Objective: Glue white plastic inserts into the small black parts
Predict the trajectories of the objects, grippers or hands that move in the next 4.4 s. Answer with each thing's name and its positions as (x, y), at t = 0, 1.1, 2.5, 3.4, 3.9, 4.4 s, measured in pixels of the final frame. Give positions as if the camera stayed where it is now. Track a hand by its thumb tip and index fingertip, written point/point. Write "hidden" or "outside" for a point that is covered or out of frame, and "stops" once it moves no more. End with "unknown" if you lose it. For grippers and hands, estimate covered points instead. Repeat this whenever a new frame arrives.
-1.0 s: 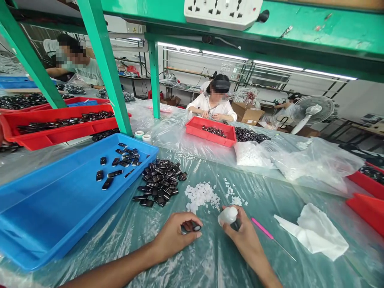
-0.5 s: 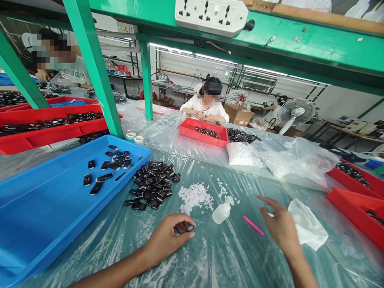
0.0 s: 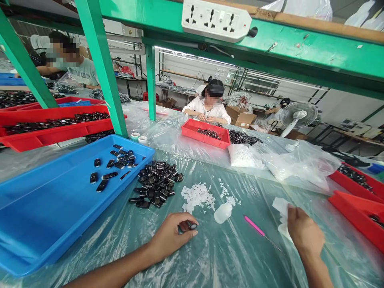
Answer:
translucent glue squeeze bottle: (223, 213) (223, 213) (223, 213) (221, 212) (230, 212) (233, 213)
white wiping cloth: (283, 216) (269, 200) stops
small black plastic part: (188, 226) (189, 235) (191, 228) (186, 217) (186, 221) (189, 222)
left hand: (198, 231)/(199, 228) (200, 242)/(203, 237) (201, 232)/(196, 242) (196, 219)/(193, 232) (196, 222)/(189, 235) (199, 229)/(198, 231)
right hand: (288, 207)/(288, 214) (265, 211)/(255, 210) (203, 224)/(200, 218) (217, 219)/(230, 200) (227, 213)/(249, 193) (206, 219)/(204, 213)

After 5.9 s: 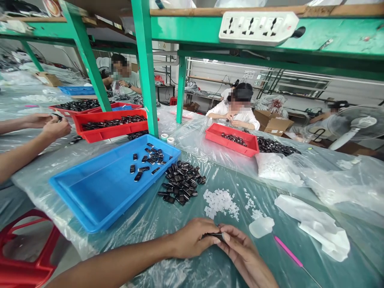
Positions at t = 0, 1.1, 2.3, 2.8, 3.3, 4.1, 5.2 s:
translucent glue squeeze bottle: (262, 227) (262, 227) (262, 227) (262, 227) (260, 225) (257, 226) (242, 231)
small black plastic part: (214, 236) hidden (127, 169) stops
small black plastic part: hidden hidden (197, 180) (203, 188) (207, 204) (213, 226) (213, 230)
left hand: (223, 240)/(220, 247) (178, 168)/(180, 161) (201, 181)/(202, 182) (206, 184)/(209, 183) (214, 209)/(209, 207) (217, 232)/(221, 228) (221, 242)/(224, 233)
right hand: (226, 231)/(221, 230) (236, 226)/(229, 225) unknown

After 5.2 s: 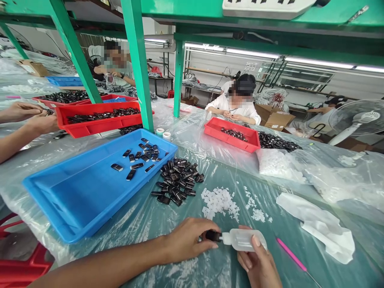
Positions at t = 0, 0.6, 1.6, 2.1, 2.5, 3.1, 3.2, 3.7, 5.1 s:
translucent glue squeeze bottle: (245, 240) (247, 245) (247, 247) (246, 249) (246, 249) (245, 249) (245, 249) (246, 245) (255, 233)
left hand: (220, 249)/(224, 237) (221, 250)/(224, 239) (219, 250)/(225, 237) (219, 248)/(221, 236) (219, 243)/(226, 236) (219, 243)/(225, 235) (219, 244)/(224, 236) (218, 240)/(223, 234) unknown
right hand: (253, 234)/(242, 228) (253, 240)/(247, 234) (248, 245)/(246, 236) (248, 250)/(245, 239) (249, 247)/(245, 239) (248, 248)/(244, 238) (248, 248)/(244, 238) (251, 246)/(243, 232) (255, 244)/(248, 224)

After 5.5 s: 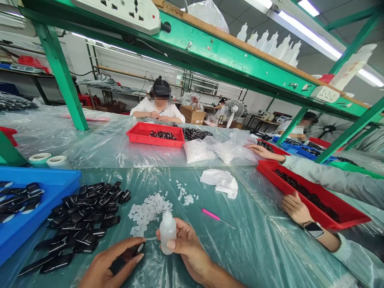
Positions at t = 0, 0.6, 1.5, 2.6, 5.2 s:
translucent glue squeeze bottle: (168, 234) (167, 235) (162, 243) (174, 238) hidden
small black plastic part: hidden (130, 255) (134, 254) (138, 259) (136, 262)
right hand: (169, 246)/(163, 227) (167, 245)/(162, 227) (158, 256)/(163, 233) (179, 224)/(169, 229) unknown

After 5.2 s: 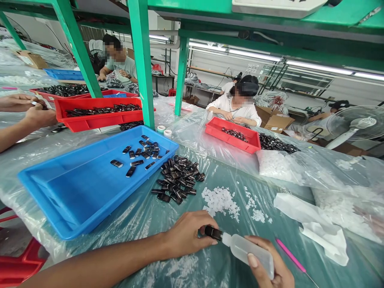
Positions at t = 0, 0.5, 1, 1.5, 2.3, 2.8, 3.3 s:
left hand: (218, 246)/(220, 234) (219, 246)/(222, 233) (220, 248)/(218, 234) (218, 242)/(226, 234) (220, 244)/(221, 234) (223, 252)/(213, 237) (222, 254)/(210, 238)

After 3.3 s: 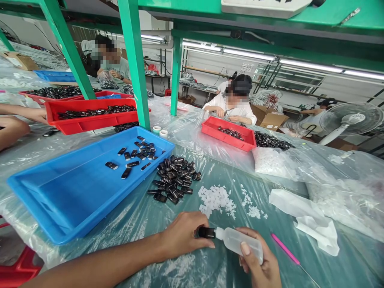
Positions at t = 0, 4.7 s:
left hand: (218, 251)/(206, 236) (216, 244)/(219, 233)

